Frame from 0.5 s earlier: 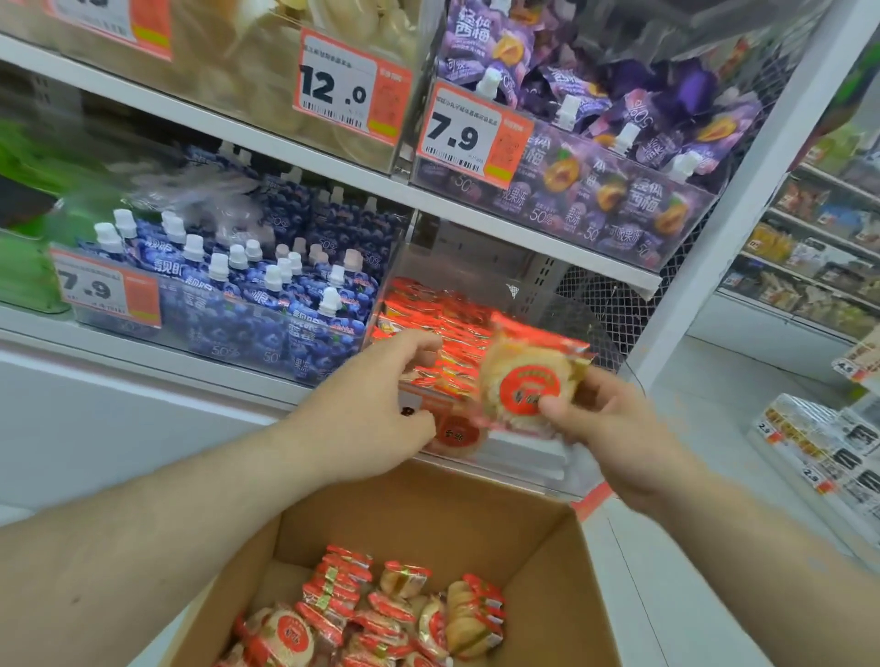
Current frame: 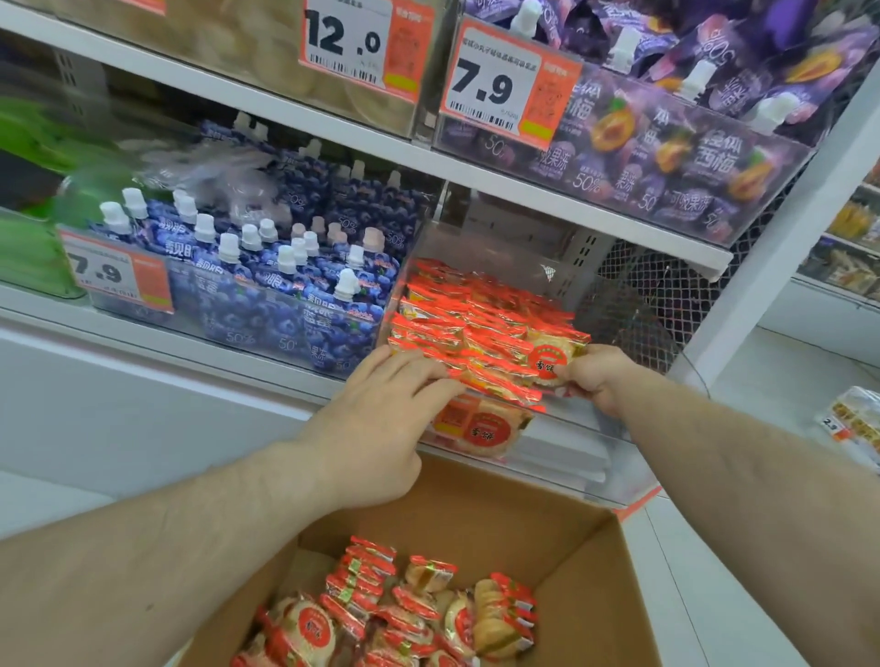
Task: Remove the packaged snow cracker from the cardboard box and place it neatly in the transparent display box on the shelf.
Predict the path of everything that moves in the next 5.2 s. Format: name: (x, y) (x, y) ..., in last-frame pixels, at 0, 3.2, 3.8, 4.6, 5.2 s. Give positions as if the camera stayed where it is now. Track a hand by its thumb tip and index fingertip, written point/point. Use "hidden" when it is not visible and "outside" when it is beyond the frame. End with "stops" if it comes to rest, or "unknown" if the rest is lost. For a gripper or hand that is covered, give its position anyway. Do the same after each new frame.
bunch of red-wrapped snow cracker packets: hidden (483, 466) (538, 433) (529, 475) (539, 479)
left hand: (414, 431)/(472, 371) (467, 419)/(505, 426) (485, 433)/(497, 386) (504, 494)/(503, 392) (505, 418)/(519, 363)
right hand: (554, 377)/(565, 368) (509, 474)/(530, 396) (656, 428)/(574, 410) (538, 454)/(568, 428) (571, 447)/(535, 439)

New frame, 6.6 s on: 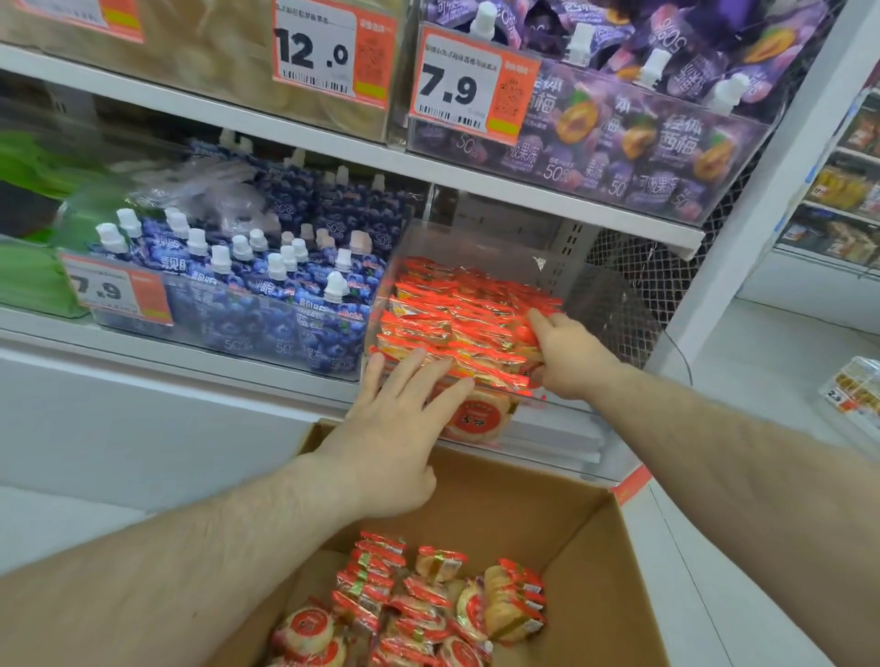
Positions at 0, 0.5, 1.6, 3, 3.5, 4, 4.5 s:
bunch of red-wrapped snow cracker packets: (369, 575) (369, 575) (365, 561) (452, 459) (494, 444) (497, 444) (502, 452)
left hand: (432, 454)/(471, 361) (432, 449)/(469, 361) (354, 537)/(376, 509) (466, 452)/(459, 407) (466, 507)/(475, 402) (450, 492)/(472, 383) (493, 499)/(457, 348)
right hand: (536, 372)/(533, 309) (534, 369)/(553, 319) (357, 637)/(367, 557) (501, 525)/(528, 423) (546, 451)/(513, 423) (560, 425)/(529, 416) (543, 456)/(493, 435)

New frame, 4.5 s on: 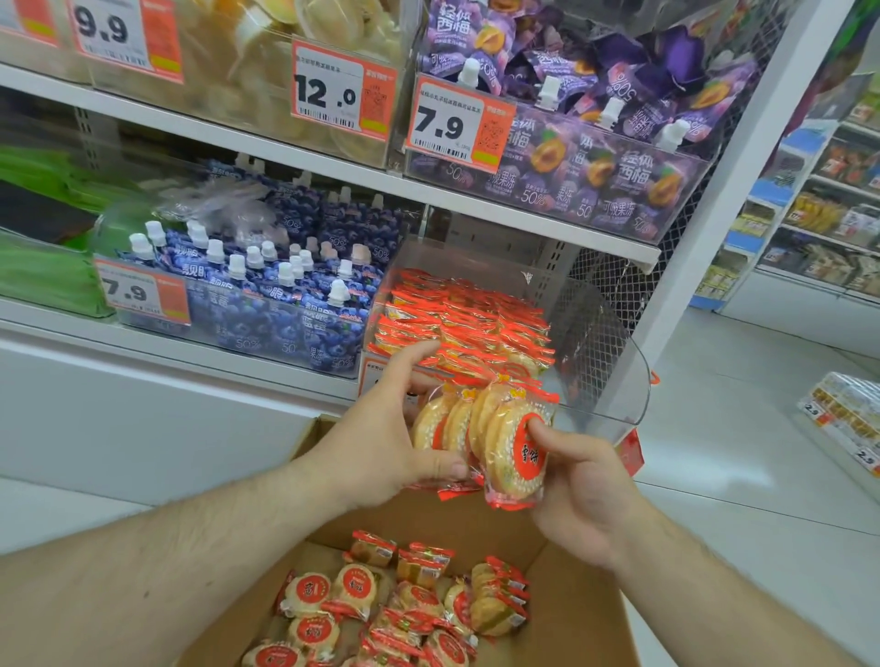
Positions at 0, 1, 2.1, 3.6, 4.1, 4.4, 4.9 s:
bunch of red-wrapped snow cracker packets: (484, 437) (474, 442) (541, 369) (527, 404) stops
bunch of red-wrapped snow cracker packets: hidden hidden hidden (379, 590) (407, 551) (439, 482) (492, 413)
left hand: (472, 467)/(443, 340) (497, 496)/(463, 409) (443, 447)/(457, 353) unknown
right hand: (512, 427)/(474, 418) (472, 450)/(465, 419) (549, 399)/(545, 352) (375, 604)/(398, 589) (402, 569)/(412, 566) (435, 510)/(436, 439) (531, 404)/(525, 375)

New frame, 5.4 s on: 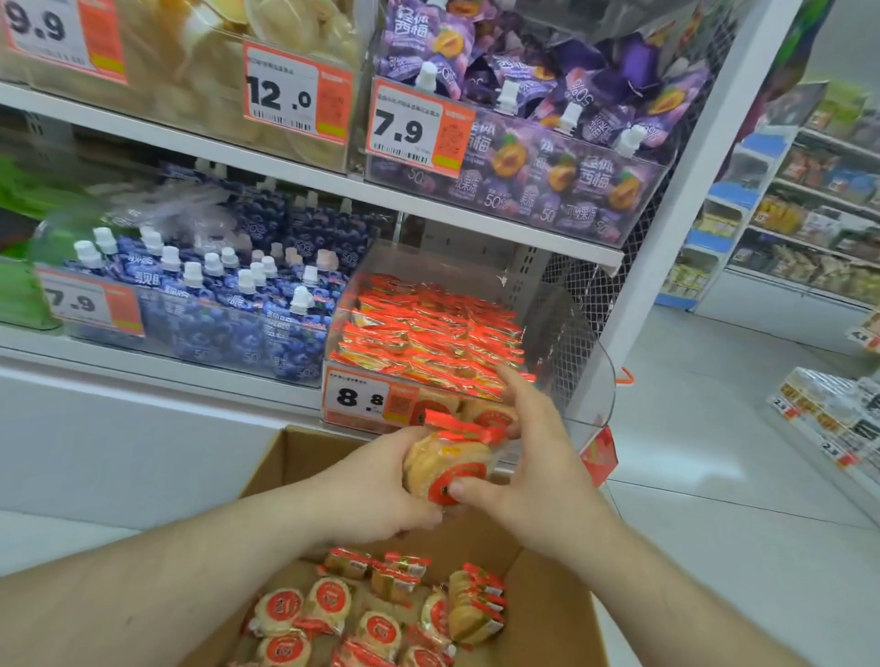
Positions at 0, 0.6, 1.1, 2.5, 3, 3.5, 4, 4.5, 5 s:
bunch of red-wrapped snow cracker packets: (451, 463) (597, 364) (583, 381) (508, 405) (501, 414) (494, 420) (493, 417) stops
left hand: (444, 518)/(463, 455) (508, 389)/(511, 371) (493, 403)/(507, 358) (477, 353)/(496, 344) (505, 390)/(499, 392) (484, 406)/(473, 404) (486, 397)/(497, 388) (439, 490)/(458, 478) (394, 596)/(408, 595)
right hand: (447, 486)/(479, 368) (598, 388)/(603, 352) (583, 401)/(590, 374) (525, 401)/(516, 357) (510, 426)/(503, 410) (506, 441)/(487, 413) (509, 425)/(489, 394) (490, 512)/(491, 515) (459, 630)/(470, 558)

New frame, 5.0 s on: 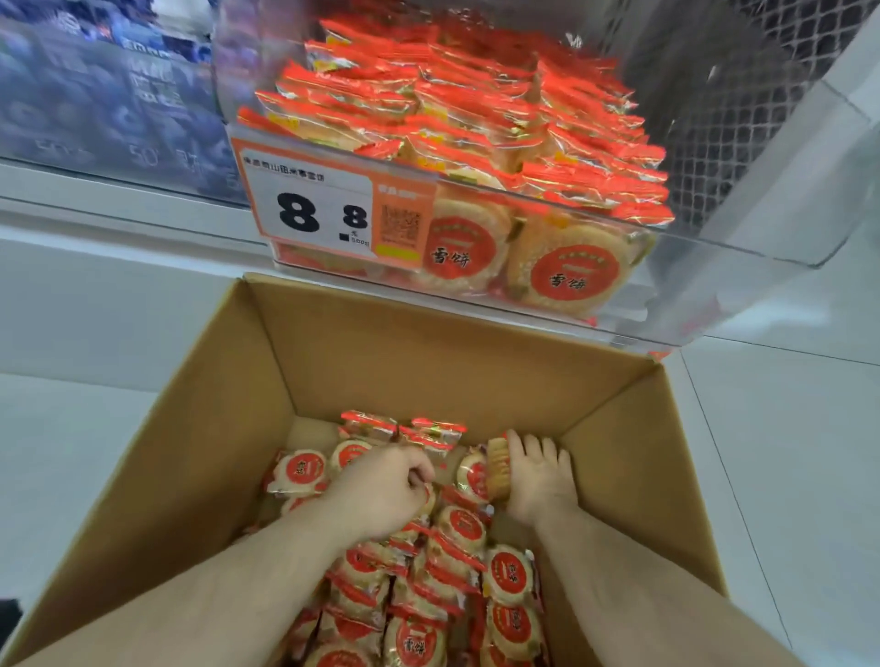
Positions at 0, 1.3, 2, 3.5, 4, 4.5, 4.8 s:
bunch of red-wrapped snow cracker packets: (503, 469) (473, 375) (565, 340) (536, 312) (536, 378) (627, 322) outside
left hand: (420, 481)/(437, 477) (491, 375)/(521, 260) (521, 467)/(508, 201) (466, 134)/(534, 222) (536, 521)/(544, 220) (567, 424)/outside (560, 189)/outside
right hand: (498, 496)/(512, 425) (516, 368)/(609, 258) (722, 237)/(596, 250) (621, 263)/(542, 240) (538, 495)/(769, 18) (567, 464)/(592, 137) (798, 91)/outside

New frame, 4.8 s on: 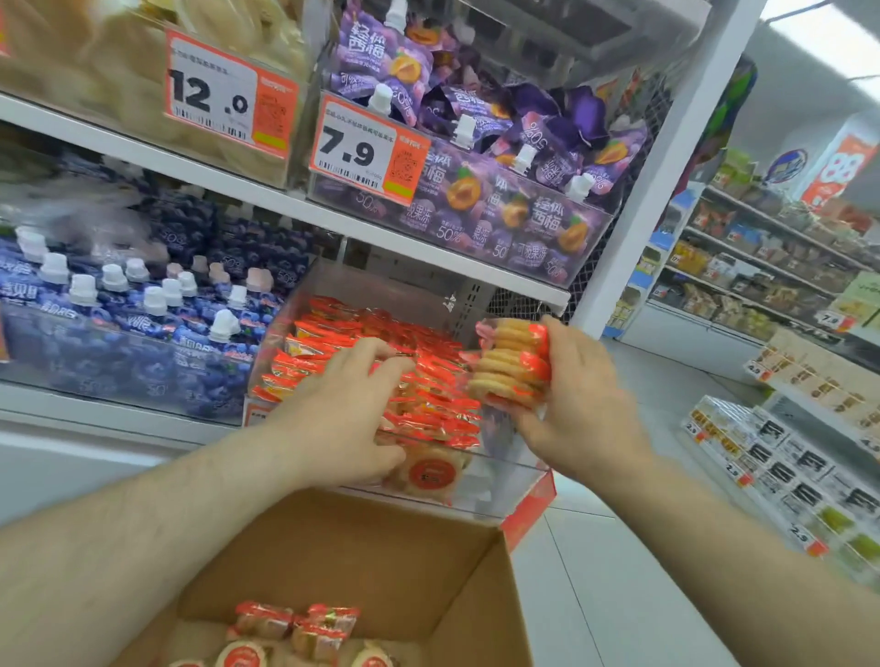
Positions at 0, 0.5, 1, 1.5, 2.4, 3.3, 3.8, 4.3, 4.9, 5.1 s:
bunch of red-wrapped snow cracker packets: (512, 363) (484, 334) (473, 352) (468, 355) (477, 371) stops
bunch of red-wrapped snow cracker packets: hidden hidden hidden hidden hidden outside (345, 666) (371, 549) (421, 512) (417, 509)
left hand: (415, 443)/(422, 351) (391, 424)/(401, 419) (391, 424)/(400, 422) (394, 425)/(402, 422) (369, 561)/(379, 561) outside (310, 653)/(285, 664) (378, 560)/(388, 515) (348, 584)/(392, 474) (367, 558)/(388, 449)
right hand: (505, 405)/(538, 326) (502, 348)/(490, 301) (482, 367)/(467, 346) (485, 365)/(478, 363) (425, 510)/(410, 518) outside outside/(345, 645) (348, 640)/(360, 508) (504, 459)/(469, 444) (471, 507)/(435, 474)

